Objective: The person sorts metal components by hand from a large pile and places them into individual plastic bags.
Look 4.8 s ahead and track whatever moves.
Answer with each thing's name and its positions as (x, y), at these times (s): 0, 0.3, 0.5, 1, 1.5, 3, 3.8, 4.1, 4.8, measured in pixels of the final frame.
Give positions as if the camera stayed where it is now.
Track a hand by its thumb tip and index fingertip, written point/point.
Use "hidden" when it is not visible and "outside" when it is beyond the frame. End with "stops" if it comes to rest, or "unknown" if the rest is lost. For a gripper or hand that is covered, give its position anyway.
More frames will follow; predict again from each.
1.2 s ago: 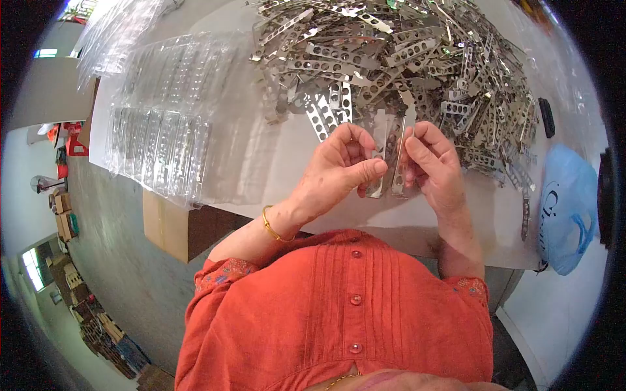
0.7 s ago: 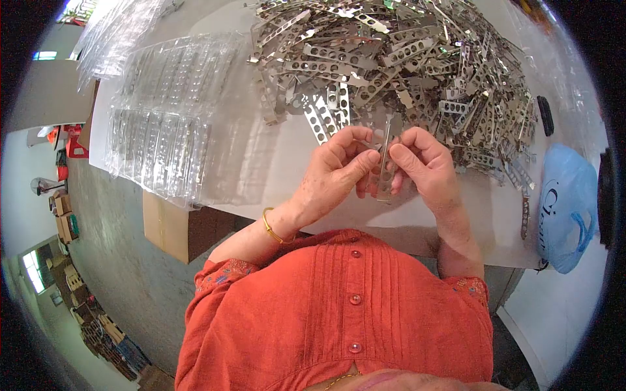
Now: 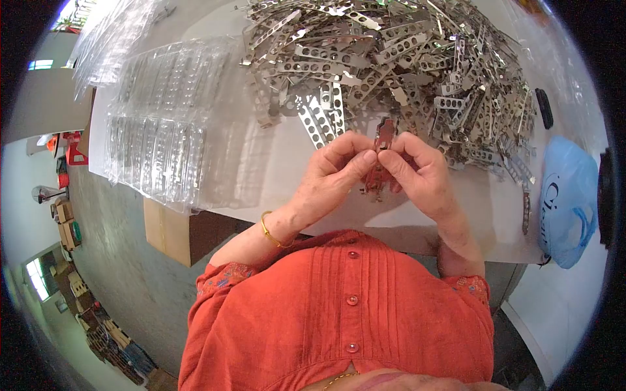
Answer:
bunch of perforated metal strips: (380, 160) (380, 164) (381, 168) (379, 169) (378, 168) (372, 167) (381, 179) (403, 170) (391, 178)
left hand: (372, 155)/(378, 153) (372, 162)/(378, 160) (372, 165)/(376, 166) (374, 163)/(374, 167) (373, 162)/(373, 167) (365, 154)/(364, 160) (384, 188)/(386, 176) (390, 182)/(396, 171) (393, 187)/(393, 191)
right hand: (384, 157)/(390, 164) (384, 162)/(393, 166) (385, 165)/(396, 167) (387, 163)/(393, 167) (387, 158)/(394, 115) (382, 223)/(398, 105) (395, 182)/(394, 171) (414, 178)/(416, 164) (589, 211)/(587, 210)

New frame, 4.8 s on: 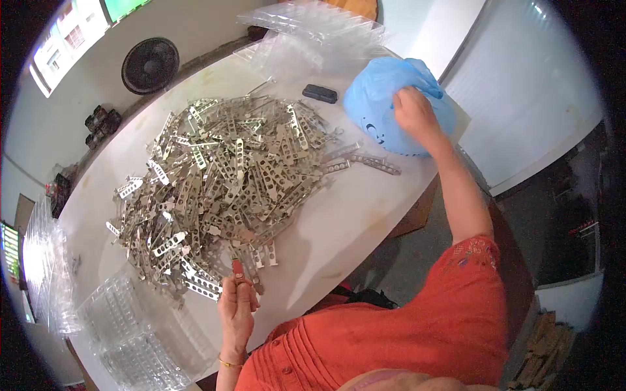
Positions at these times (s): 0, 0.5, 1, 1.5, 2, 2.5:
right hand: (399, 95)/(400, 96) (433, 115)/(432, 108) (411, 107)/(414, 108) (421, 101)/(415, 88) (412, 99)/(411, 95) (430, 76)/(431, 75)

